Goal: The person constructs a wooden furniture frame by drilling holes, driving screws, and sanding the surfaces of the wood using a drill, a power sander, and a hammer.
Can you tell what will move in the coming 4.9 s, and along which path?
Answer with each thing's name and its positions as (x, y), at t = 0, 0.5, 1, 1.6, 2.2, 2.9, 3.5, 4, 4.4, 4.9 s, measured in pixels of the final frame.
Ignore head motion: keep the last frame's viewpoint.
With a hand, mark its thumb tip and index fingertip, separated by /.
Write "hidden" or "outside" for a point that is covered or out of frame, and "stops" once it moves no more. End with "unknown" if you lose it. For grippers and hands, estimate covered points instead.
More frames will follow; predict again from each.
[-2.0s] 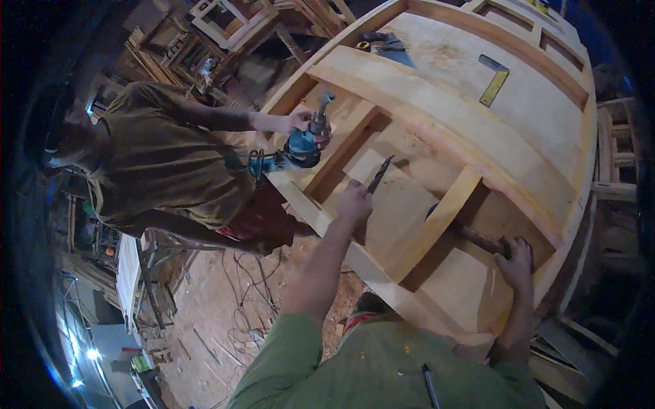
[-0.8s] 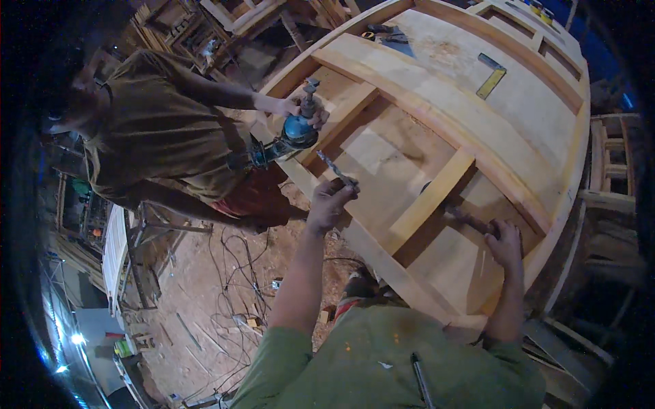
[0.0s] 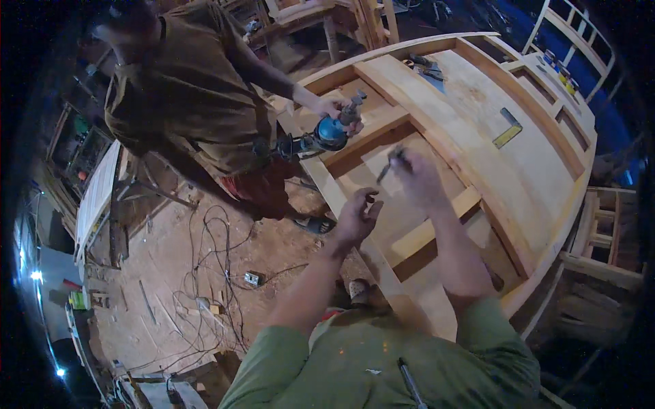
metal drill bit: (388, 166) (381, 101) (378, 100) (392, 176) (393, 183) (388, 181) (382, 191) (389, 185) (391, 180) (388, 179)
right hand: (391, 164)/(393, 159) (388, 102)/(383, 98) (388, 104)/(384, 98) (397, 174)/(397, 172) (391, 186)/(391, 182) (390, 191)/(387, 189) stops

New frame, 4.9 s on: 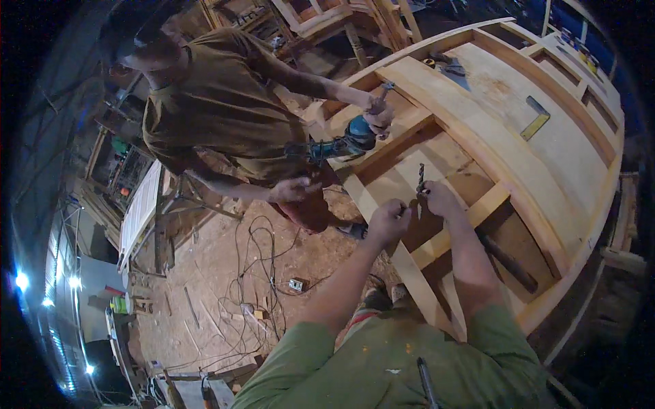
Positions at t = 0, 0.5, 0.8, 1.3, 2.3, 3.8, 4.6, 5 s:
metal drill bit: (421, 181) (419, 182) (420, 181) (422, 181) (417, 172) (421, 169) (438, 167) (432, 168)
left hand: (409, 211)/(403, 210) (408, 212)/(404, 209) (408, 212)/(403, 210) (409, 210)/(403, 210) (408, 211)/(403, 211) (407, 212)/(402, 212) (361, 217)/(371, 223) (391, 276)/(388, 270)
right hand: (427, 196)/(422, 190) (421, 195)/(422, 192) (420, 195)/(423, 192) (423, 195)/(423, 191) (415, 186)/(418, 192) (418, 180)/(422, 182) (434, 181)/(440, 176) (429, 186)/(434, 177)

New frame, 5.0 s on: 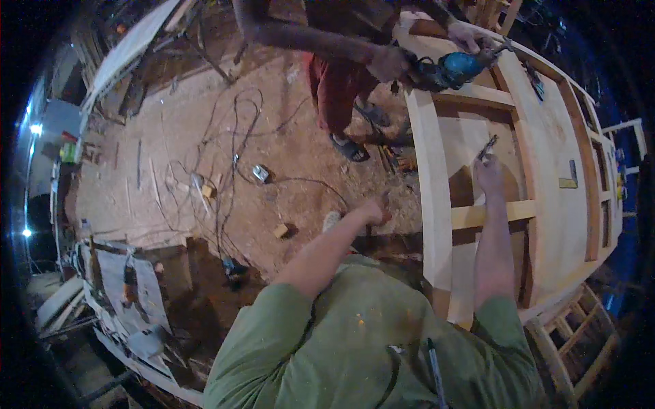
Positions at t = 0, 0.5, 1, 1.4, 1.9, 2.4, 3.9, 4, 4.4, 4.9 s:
left hand: (388, 214)/(385, 206) (291, 272)/(290, 271) (303, 277)/(302, 279) (303, 281)/(300, 280) (328, 275)/(326, 275) (419, 284)/(416, 277) (445, 315)/(436, 320) (447, 317)/(438, 321) (442, 307)/(427, 311) (519, 256)/(511, 260)
right hand: (476, 159)/(481, 155) (462, 173)/(459, 163) (466, 186)/(469, 181) (443, 294)/(460, 278) (436, 311)/(455, 298) (462, 365)/(465, 361) (556, 282)/(560, 273) (563, 274)/(566, 266) (565, 258)/(567, 250) (569, 236)/(572, 221)

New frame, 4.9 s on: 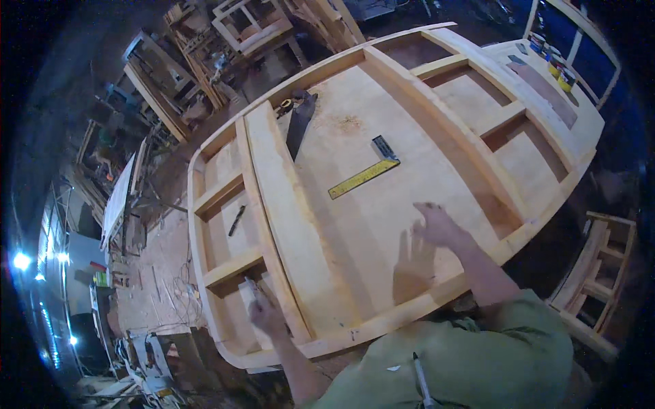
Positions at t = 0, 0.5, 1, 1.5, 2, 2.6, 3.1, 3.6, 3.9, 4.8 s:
hand saw with tape measure: (299, 121) (299, 121) (267, 134) (347, 128) (366, 142) (375, 39) (126, 359) outside outside (138, 347)
yellow try square: (366, 175) (366, 175) (366, 175) (366, 175) (385, 212) (410, 232) (420, 222) (232, 331) (178, 308) (136, 305)
left hand: (259, 299)/(264, 303) (295, 146)/(289, 151) (270, 104)/(260, 109) (349, 114)/(345, 113) (369, 110)/(360, 112) (379, 74)/(363, 65) (130, 386)/(129, 378) outside outside (155, 369)/(152, 363)
right hand: (414, 228)/(416, 204) (410, 183)/(411, 169) (409, 183)/(410, 175) (406, 182)/(407, 167) (407, 225)/(404, 214) (434, 253)/(437, 238) (403, 246)/(411, 239) (243, 337)/(230, 330) (191, 322)/(192, 317) (137, 310)/(140, 309)

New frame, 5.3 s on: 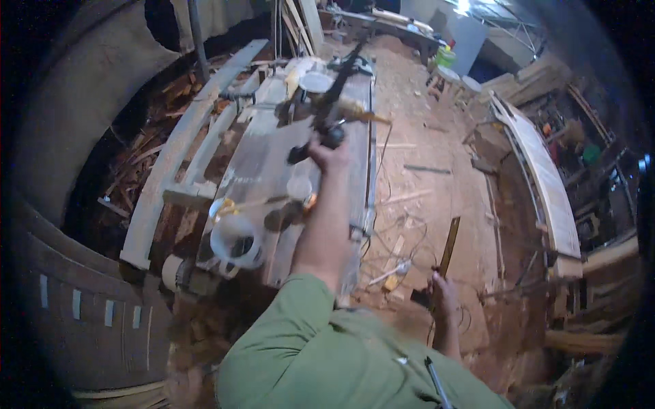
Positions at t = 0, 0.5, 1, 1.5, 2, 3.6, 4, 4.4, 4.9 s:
hand saw with tape measure: (333, 97) (274, 142) (290, 152) stops
yellow try square: (446, 256) (434, 237) (349, 173) (345, 183) stops
left hand: (319, 133)/(323, 124) (260, 167)/(260, 165) (317, 165)/(313, 168) (349, 317)/(348, 313) outside (168, 377)/(168, 369) (209, 392)/(210, 388) (209, 337)/(209, 330) outside/(265, 407)
right hand: (438, 277)/(435, 273) (429, 248)/(428, 246) (346, 193)/(351, 187) (386, 231)/(388, 234) (293, 339)/(293, 336) (216, 404)/(215, 398) unknown

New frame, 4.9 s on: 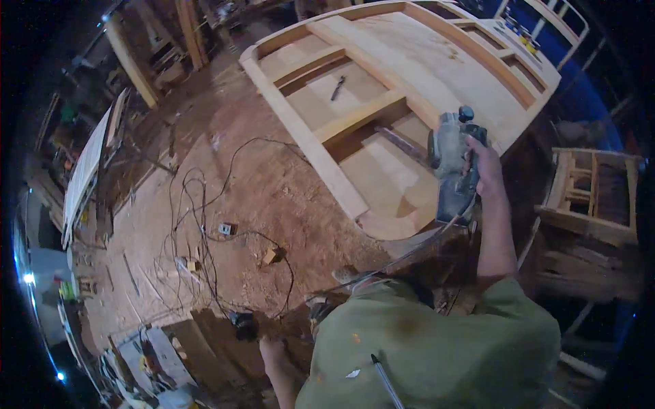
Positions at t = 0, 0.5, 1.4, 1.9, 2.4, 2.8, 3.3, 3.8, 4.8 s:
metal drill bit: (338, 88) (338, 88) (307, 104) hidden hidden hidden hidden hidden hidden
wooden-handled claw hammer: (401, 145) (401, 145) (391, 151) (343, 142) (192, 294) (175, 364) (178, 379) stops
grey-green corded power planer: (455, 164) (447, 150) (443, 155) stops
left hand: (277, 336)/(273, 334) (353, 136)/(350, 129) (304, 125)/(307, 127) (284, 205)/(295, 199) (222, 296)/(228, 296) (189, 360)/(197, 358) (196, 365)/(197, 366) (141, 243)/(142, 241) (197, 291)/(200, 292)
right hand: (463, 138)/(464, 137) (469, 151)/(488, 143) (388, 177)/(398, 166) (358, 170)/(358, 165) (276, 245)/(275, 232) (250, 252)/(252, 242) (241, 265)/(247, 256) (300, 258)/(303, 257) (288, 259)/(292, 255)

